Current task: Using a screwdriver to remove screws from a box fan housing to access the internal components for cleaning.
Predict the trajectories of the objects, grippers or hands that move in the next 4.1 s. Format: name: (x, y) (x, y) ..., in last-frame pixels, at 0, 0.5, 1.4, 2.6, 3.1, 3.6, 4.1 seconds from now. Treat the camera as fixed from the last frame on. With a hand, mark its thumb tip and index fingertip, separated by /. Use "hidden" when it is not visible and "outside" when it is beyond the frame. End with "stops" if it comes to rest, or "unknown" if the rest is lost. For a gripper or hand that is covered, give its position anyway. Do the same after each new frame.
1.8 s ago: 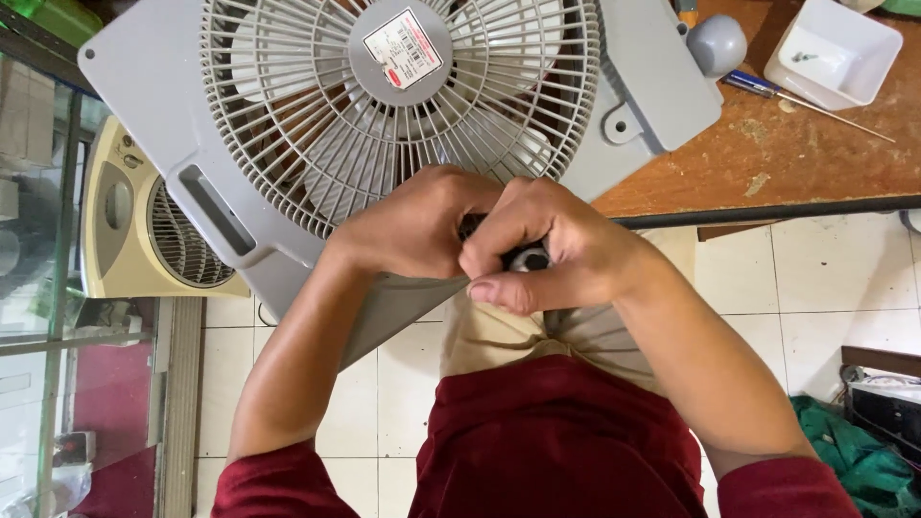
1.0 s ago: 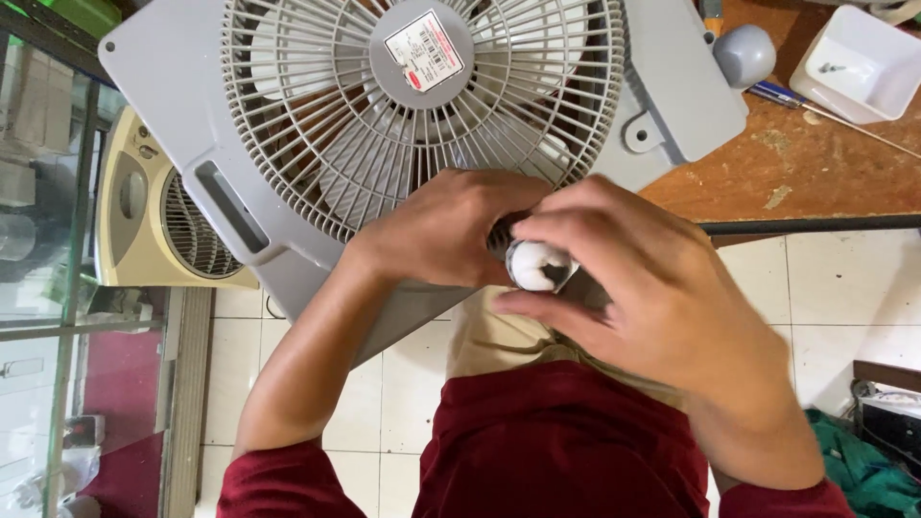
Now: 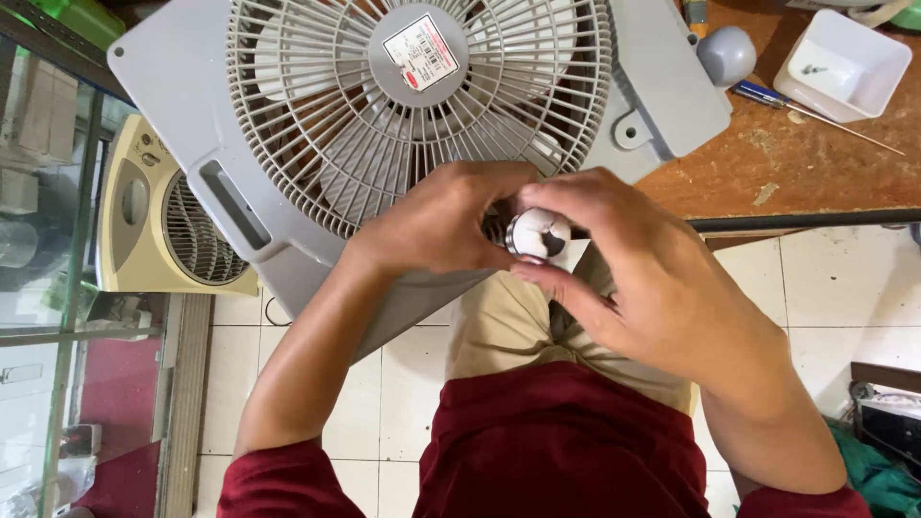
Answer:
grey box fan: (419, 56) (419, 56) (420, 38) (424, 42) (422, 27) outside (409, 39)
stars-and-stripes screwdriver: (531, 236) (562, 242) (550, 268) (909, 72) (871, 179) (849, 147) (773, 134)
left hand: (543, 268)/(528, 223) (490, 231)/(535, 205) (505, 213)/(532, 202) (507, 251)/(517, 165) (459, 204)/(462, 173) (638, 70)/outside (681, 74)/(640, 61)
right hand: (521, 286)/(534, 196) (548, 283)/(561, 207) (542, 299)/(526, 259) outside outside (846, 188)/outside (735, 159)/(766, 116)

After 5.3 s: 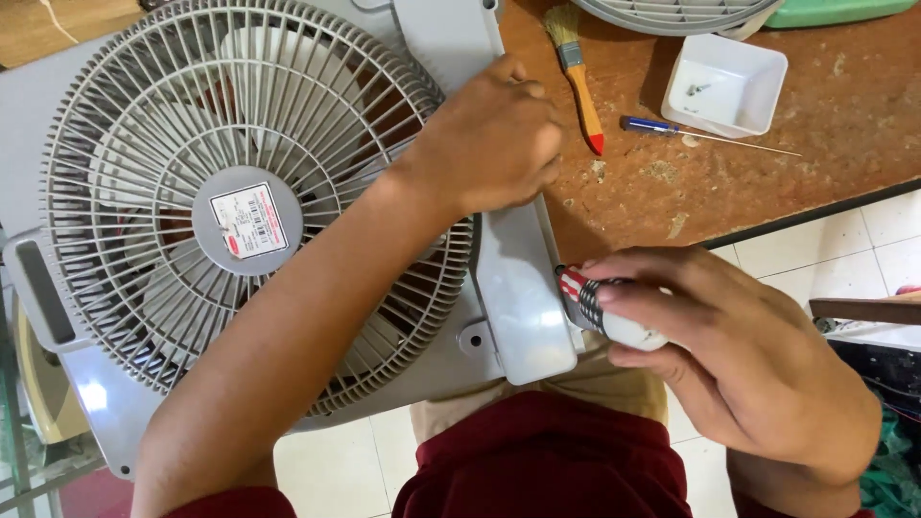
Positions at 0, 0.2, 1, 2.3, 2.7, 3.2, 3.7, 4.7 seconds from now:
stars-and-stripes screwdriver: (590, 298) (591, 299) (592, 288) (600, 310) (593, 314) (632, 294) (633, 306) (611, 300)
left hand: (558, 157)/(512, 175) (558, 173)/(516, 183) (544, 213)/(508, 206) (579, 337)/(605, 302) (555, 302)/(597, 277) (554, 302)/(586, 284) (559, 269)/(609, 263) (569, 310)/(608, 293)
right hand: (627, 346)/(605, 297) (645, 348)/(601, 300) (631, 335)/(613, 288) (576, 369)/(630, 246) (659, 368)/(613, 355) (629, 369)/(590, 313) (652, 337)/(654, 260) (675, 377)/(588, 326)

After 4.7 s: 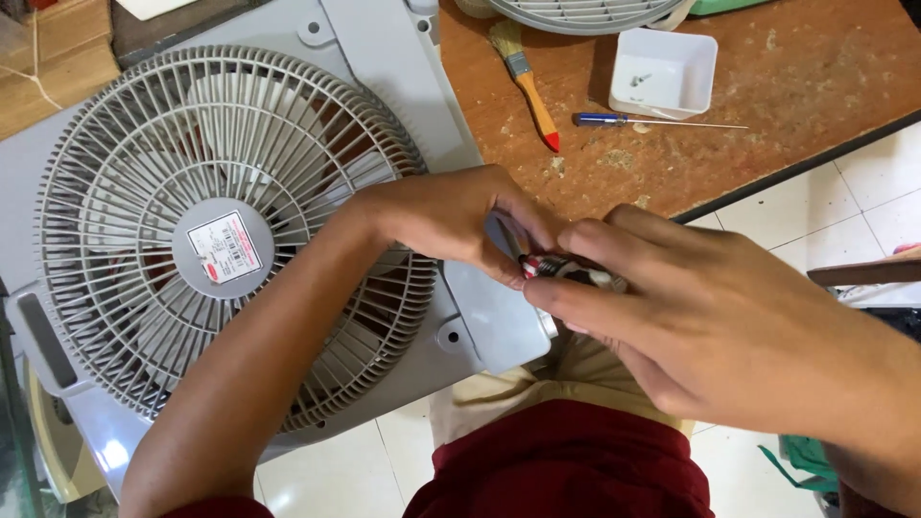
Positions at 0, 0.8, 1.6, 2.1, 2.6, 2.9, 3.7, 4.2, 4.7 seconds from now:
stars-and-stripes screwdriver: (554, 269) (565, 281) (558, 271) (555, 274) (559, 269) (600, 274) (576, 250) (562, 252) (568, 250)
left hand: (525, 287)/(560, 268) (538, 298)/(539, 256) (537, 293)/(568, 244) (542, 303)/(536, 261) (535, 299)/(560, 267) (565, 313)/(605, 254) (533, 285)/(553, 267) (533, 287)/(554, 242) (518, 230)/(558, 210)
right hand: (626, 334)/(533, 293) (547, 345)/(527, 257) (545, 337)/(541, 245) (557, 343)/(579, 270) (572, 326)/(558, 269) (551, 261)/(562, 312) (512, 262)/(547, 284) (518, 262)/(503, 235) (502, 270)/(526, 266)

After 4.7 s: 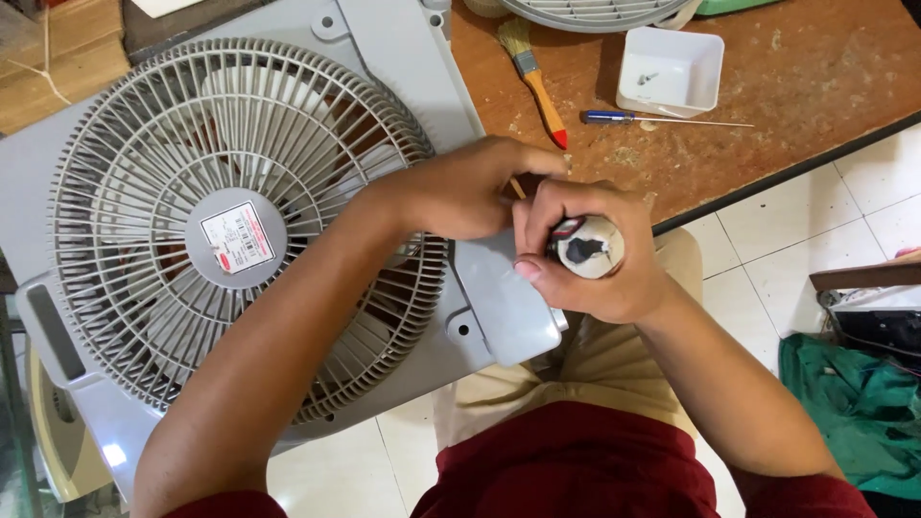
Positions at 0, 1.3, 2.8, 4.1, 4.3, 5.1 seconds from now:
stars-and-stripes screwdriver: (580, 243) (574, 264) (582, 265) (575, 265) (572, 262) (596, 270)
left hand: (526, 227)/(567, 207) (526, 220)/(506, 229) (526, 221)/(506, 227) (520, 217)/(497, 228) (522, 219)/(495, 223) (524, 207)/(499, 230)
right hand: (514, 264)/(537, 259) (515, 273)/(542, 280) (541, 312)/(559, 300) (521, 273)/(539, 275) (521, 274)/(543, 275) (540, 272)/(549, 273)

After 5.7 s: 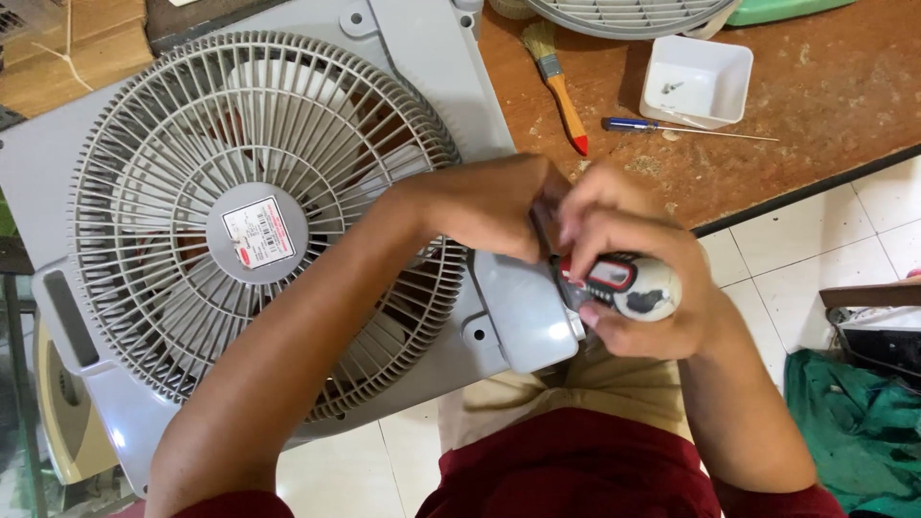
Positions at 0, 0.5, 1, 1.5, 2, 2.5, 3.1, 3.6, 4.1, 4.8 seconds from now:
stars-and-stripes screwdriver: (612, 279) (596, 259) (598, 266) (593, 262) (596, 289) (606, 268) (648, 253) (746, 236) (850, 186) (676, 159)
small metal screw: hidden hidden hidden hidden hidden hidden hidden (554, 250) (585, 161) (605, 173)
left hand: (541, 269)/(546, 262) (564, 310)/(620, 247) (561, 296)/(603, 262) (573, 312)/(615, 256) (556, 305)/(584, 285) (588, 313)/(618, 245) (557, 250)/(611, 216) (548, 261)/(605, 226) (596, 182)/(623, 125) (603, 159)/(611, 125)
right hand: (586, 317)/(582, 288) (605, 300)/(636, 228) (623, 306)/(636, 267) (588, 297)/(633, 254) (615, 320)/(599, 282) (571, 312)/(638, 230) (621, 287)/(711, 208) (740, 272)/(892, 177) (873, 155)/outside (624, 181)/(622, 157)

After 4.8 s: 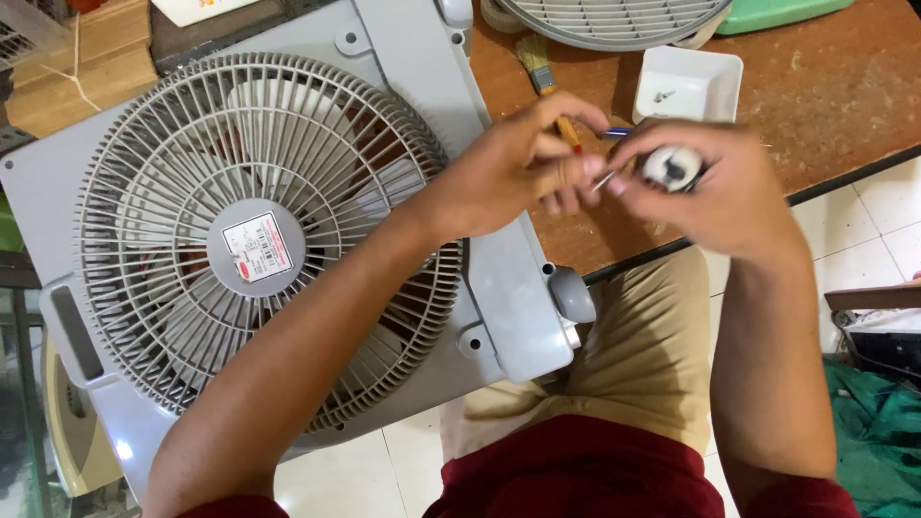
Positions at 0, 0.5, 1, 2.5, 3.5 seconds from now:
grey box fan: (256, 248) (263, 248) (264, 236) (260, 213) (320, 176)
stars-and-stripes screwdriver: (666, 168) (732, 93) (592, 272) (609, 265) (606, 344)
small metal screw: (600, 181) (650, 148) (701, 113) stops
left hand: (593, 169)/(601, 136) (378, 28)/(313, 8) (371, 79)/(343, 47) (66, 264)/(98, 257) (97, 120)/(122, 134)
right hand: (616, 190)/(613, 166) (688, 103)/(696, 95) (552, 281)/(543, 257) (551, 289)/(589, 192) (548, 353)/(586, 281)

